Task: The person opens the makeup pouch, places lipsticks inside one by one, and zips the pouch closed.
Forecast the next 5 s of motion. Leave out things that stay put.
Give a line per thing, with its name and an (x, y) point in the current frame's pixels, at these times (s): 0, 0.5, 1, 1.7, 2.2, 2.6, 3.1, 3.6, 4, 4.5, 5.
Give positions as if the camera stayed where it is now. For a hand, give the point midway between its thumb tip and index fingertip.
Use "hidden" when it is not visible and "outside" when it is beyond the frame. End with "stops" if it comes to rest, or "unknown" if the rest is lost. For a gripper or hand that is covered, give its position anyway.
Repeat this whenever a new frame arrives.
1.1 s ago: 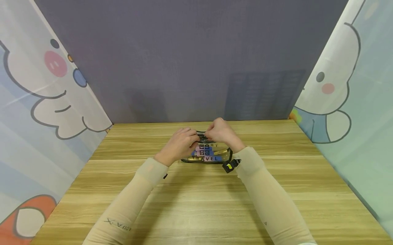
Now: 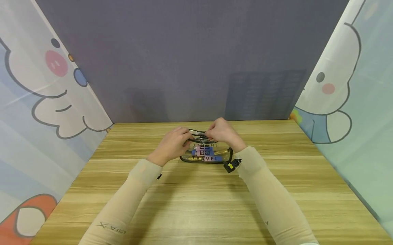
left hand: (190, 143) (190, 143) (190, 143) (190, 143) (189, 143) (191, 144) (196, 139) (203, 139) stops
right hand: (208, 138) (204, 138) (209, 138) (212, 140) (216, 144) stops

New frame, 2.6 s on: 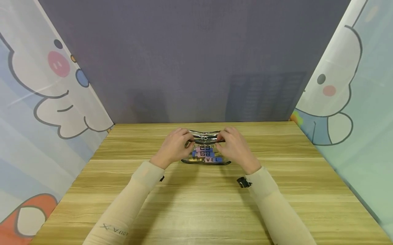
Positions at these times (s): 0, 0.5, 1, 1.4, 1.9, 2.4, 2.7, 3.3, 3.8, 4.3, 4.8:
left hand: (192, 144) (196, 140) (204, 140) (204, 141) (205, 142) (203, 140) (203, 140) (202, 138) (201, 140) stops

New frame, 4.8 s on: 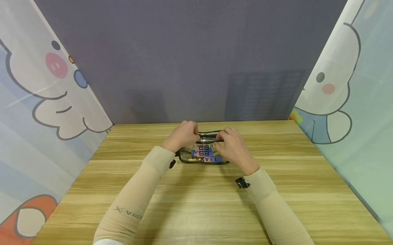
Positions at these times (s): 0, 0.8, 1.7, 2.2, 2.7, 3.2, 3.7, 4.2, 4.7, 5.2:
left hand: (197, 138) (193, 138) (188, 137) (184, 137) stops
right hand: (217, 144) (217, 144) (217, 144) (216, 144) (216, 144) (216, 144) (212, 145) (205, 145) (197, 145) (194, 145)

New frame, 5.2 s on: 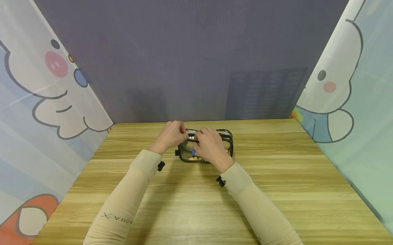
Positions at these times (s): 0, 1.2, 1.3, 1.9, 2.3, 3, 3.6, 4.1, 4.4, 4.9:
left hand: (183, 136) (177, 136) (176, 136) (175, 137) (175, 138) (175, 140) (173, 143) (173, 147) stops

